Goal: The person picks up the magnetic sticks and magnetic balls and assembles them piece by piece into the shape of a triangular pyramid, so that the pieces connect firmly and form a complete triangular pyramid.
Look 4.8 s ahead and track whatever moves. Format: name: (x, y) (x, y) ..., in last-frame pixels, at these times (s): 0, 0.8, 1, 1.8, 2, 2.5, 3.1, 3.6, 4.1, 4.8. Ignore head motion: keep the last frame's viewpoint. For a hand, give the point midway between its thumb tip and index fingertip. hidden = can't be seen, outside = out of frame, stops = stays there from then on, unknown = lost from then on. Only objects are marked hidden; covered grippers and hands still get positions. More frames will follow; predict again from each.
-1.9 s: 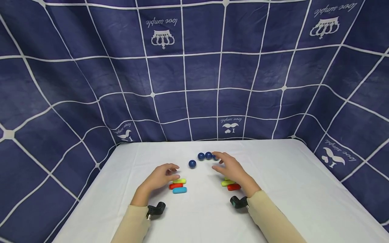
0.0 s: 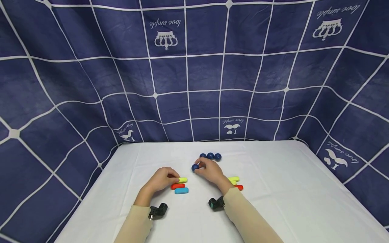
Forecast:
blue magnetic ball: (195, 168) (200, 169) (202, 168) (210, 165) (209, 166) (209, 166) (206, 168) (203, 167) stops
yellow magnetic stick: (182, 180) (182, 175) (184, 173) (196, 166) (197, 167) (198, 168) (198, 173) stops
left hand: (177, 182) (177, 177) (179, 176) (193, 167) (193, 168) (195, 171) (197, 176) stops
right hand: (192, 169) (197, 170) (200, 169) (208, 167) (207, 167) (207, 168) (205, 168) (216, 167) (227, 178) (227, 179)

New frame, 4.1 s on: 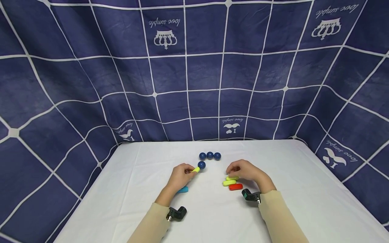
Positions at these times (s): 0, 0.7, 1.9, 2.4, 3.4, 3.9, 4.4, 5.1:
blue magnetic ball: (202, 165) (202, 165) (203, 165) (203, 164) (202, 168) (200, 173) stops
yellow magnetic stick: (195, 170) (195, 170) (197, 171) (197, 170) (204, 179) (204, 184) stops
yellow magnetic stick: (232, 178) (230, 176) (212, 171) (211, 170) (210, 168) (208, 171) stops
right hand: (227, 177) (227, 178) (209, 171) (208, 170) (209, 169) (207, 170) stops

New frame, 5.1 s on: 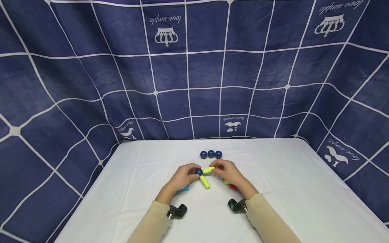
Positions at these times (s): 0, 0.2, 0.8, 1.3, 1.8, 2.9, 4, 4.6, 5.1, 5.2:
blue magnetic ball: (219, 155) (219, 155) (219, 155) (219, 155) (219, 155) (217, 166) stops
right hand: (209, 171) (210, 170) (216, 166) (221, 157) (218, 157) (215, 167) (215, 166) (212, 154) (209, 153) (209, 153)

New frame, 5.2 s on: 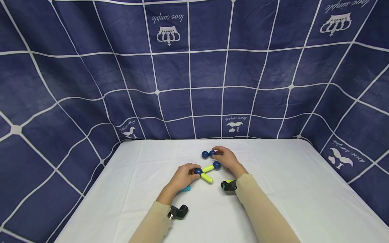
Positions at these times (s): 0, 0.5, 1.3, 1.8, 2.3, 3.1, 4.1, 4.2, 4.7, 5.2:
blue magnetic ball: (213, 154) (213, 155) (216, 152) (220, 164) (220, 175) stops
right hand: (211, 153) (212, 154) (214, 152) (218, 165) (219, 177) (218, 181) (225, 181) (226, 182) (227, 184) (226, 175)

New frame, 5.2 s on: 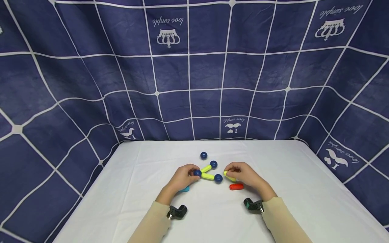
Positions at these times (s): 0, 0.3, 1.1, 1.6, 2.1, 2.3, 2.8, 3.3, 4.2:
yellow magnetic stick: (230, 176) (228, 172) (220, 169) (217, 169) (217, 170) (215, 172) stops
right hand: (224, 176) (224, 171) (219, 166) (216, 168) (215, 170) (214, 172) (214, 171) (214, 172) (223, 179)

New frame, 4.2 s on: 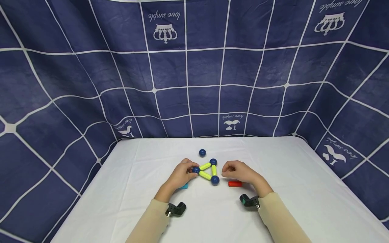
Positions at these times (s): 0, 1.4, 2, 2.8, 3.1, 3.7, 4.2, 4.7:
blue magnetic ball: (196, 170) (197, 170) (198, 170) (198, 169) (199, 167) (204, 161) stops
yellow magnetic stick: (205, 166) (208, 170) (208, 170) (208, 170) (209, 169) (212, 167) stops
blue magnetic ball: (213, 162) (217, 168) (218, 170) (218, 170) (219, 171) (220, 172) (220, 175) (219, 176)
blue magnetic ball: (215, 180) (210, 186) (210, 187) (209, 187) (207, 186) (201, 180) (199, 178) (199, 178)
yellow magnetic stick: (214, 170) (214, 177) (215, 178) (214, 178) (214, 178) (212, 176) stops
red magnetic stick: (235, 184) (225, 162) (219, 163) (219, 163) (220, 163) (221, 165) stops
left hand: (196, 172) (196, 171) (196, 171) (196, 170) (195, 168) (193, 167) (183, 176) (179, 184)
right hand: (221, 176) (222, 161) (217, 161) (216, 169) (217, 171) (218, 172) (218, 175) (217, 176)

